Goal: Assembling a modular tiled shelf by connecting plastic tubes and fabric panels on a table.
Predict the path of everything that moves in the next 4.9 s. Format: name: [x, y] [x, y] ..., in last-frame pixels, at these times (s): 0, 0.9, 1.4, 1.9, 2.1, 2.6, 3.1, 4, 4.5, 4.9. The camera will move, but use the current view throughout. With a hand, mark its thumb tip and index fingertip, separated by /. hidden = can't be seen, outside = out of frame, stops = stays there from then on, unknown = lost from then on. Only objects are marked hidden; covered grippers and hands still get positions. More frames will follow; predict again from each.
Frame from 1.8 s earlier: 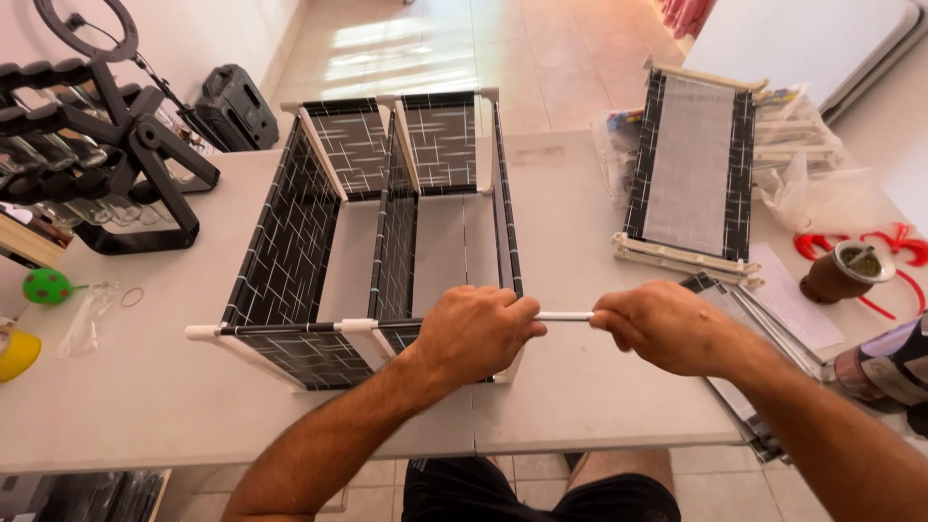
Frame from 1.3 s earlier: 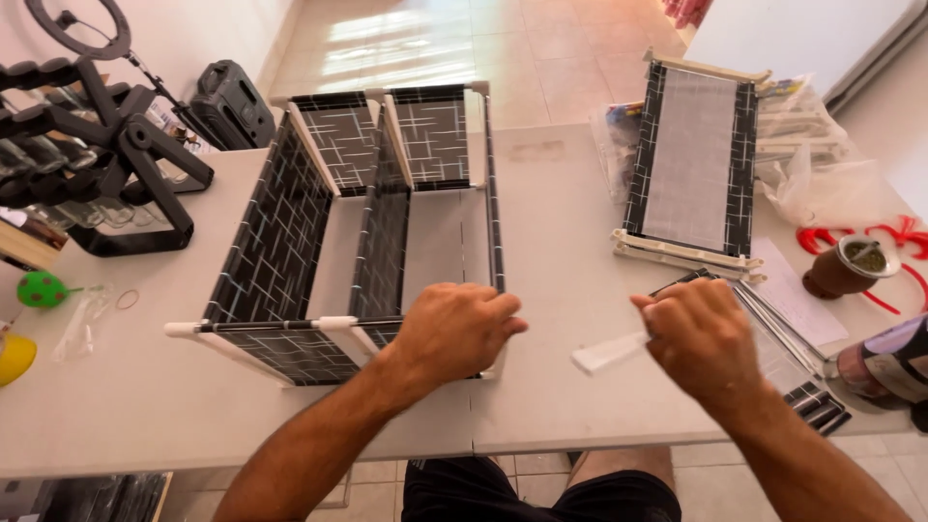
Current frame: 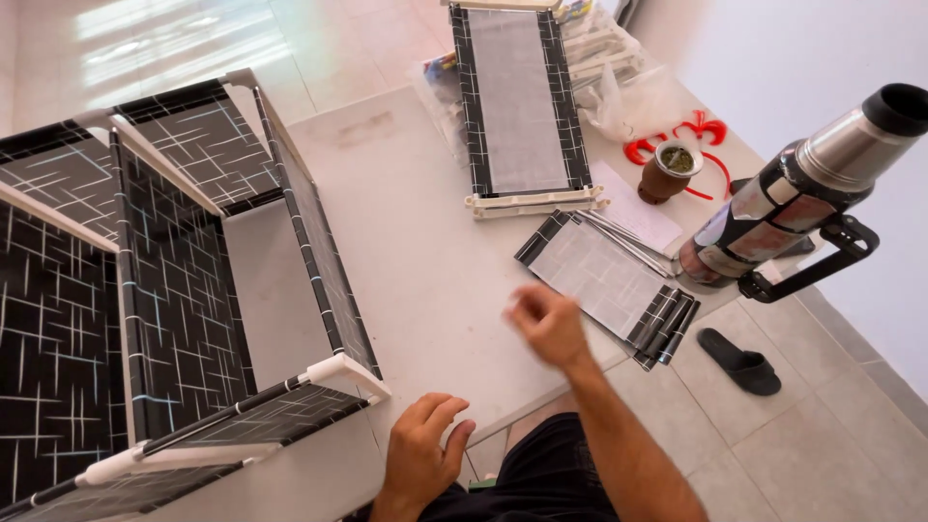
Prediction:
black patterned fabric shelf with white frame: [167, 297] [167, 297] [167, 297] [167, 297] [167, 297] [167, 297] [167, 297] [190, 297] [232, 333] [239, 333]
brown mate cup with metal straw: [668, 171] [624, 177] [471, 419] [490, 423] [501, 402] [662, 158] [666, 161] [644, 221] stops
left hand: [470, 421]/[467, 408] [473, 424]/[468, 414] [456, 425]/[457, 424] [468, 420]/[466, 412] [460, 425]/[461, 419] [473, 421]/[468, 414] [474, 420]/[469, 414] [346, 367]/[327, 351] [349, 469]/[337, 484] [349, 478]/[341, 491]
right hand: [520, 301]/[525, 291] [590, 185]/[673, 127] [446, 505]/[521, 336] [460, 503]/[555, 355] [473, 479]/[551, 321] [629, 160]/[697, 132] [640, 169]/[715, 150] [359, 389]/[349, 333] outside/[388, 446] outside/[395, 465]

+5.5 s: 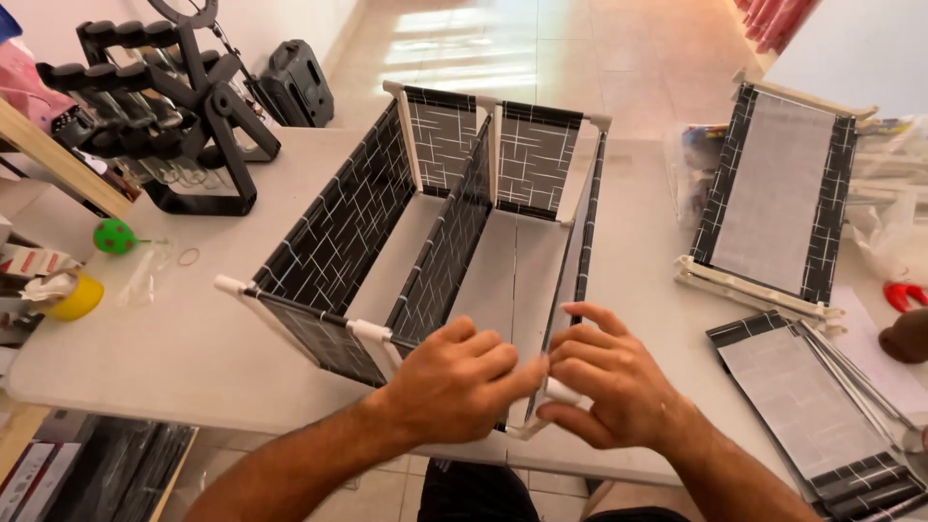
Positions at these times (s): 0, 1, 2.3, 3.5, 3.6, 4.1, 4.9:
black patterned fabric shelf with white frame: [438, 254] [464, 154] [446, 202] [472, 181] [474, 193] [454, 254] [456, 267]
left hand: [536, 381]/[540, 362] [612, 254]/[590, 247] [567, 267]/[540, 250] [456, 228]/[442, 247] [458, 230]/[442, 253] [452, 244]/[448, 228] [526, 400]/[513, 407]
right hand: [536, 415]/[554, 393] outside/[687, 26] [637, 335]/[686, 294] [562, 432]/[579, 389] [555, 413]/[578, 388] [554, 400]/[573, 379] [542, 430]/[581, 421]

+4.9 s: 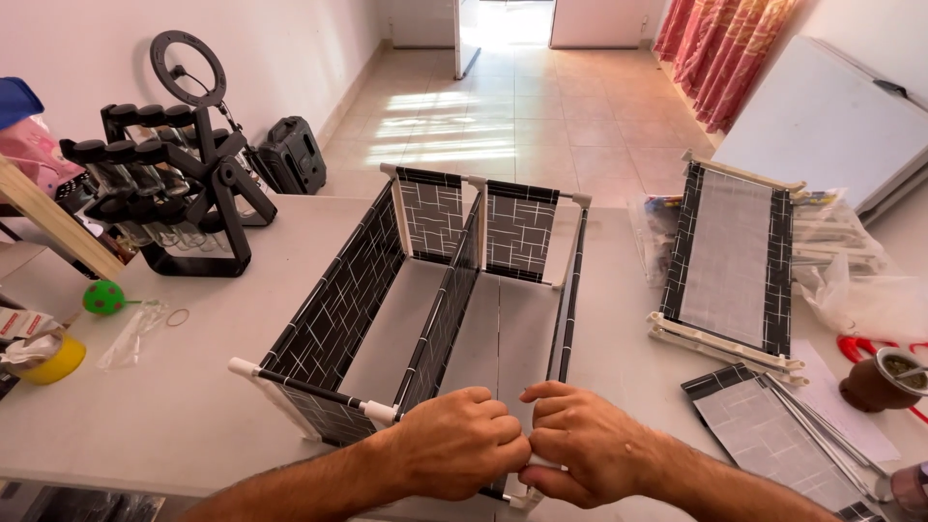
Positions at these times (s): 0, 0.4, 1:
left hand: [505, 446]/[493, 454] [507, 453]/[497, 459] [511, 430]/[517, 429]
right hand: [520, 473]/[557, 464] [524, 479]/[561, 469] [536, 469]/[555, 435]

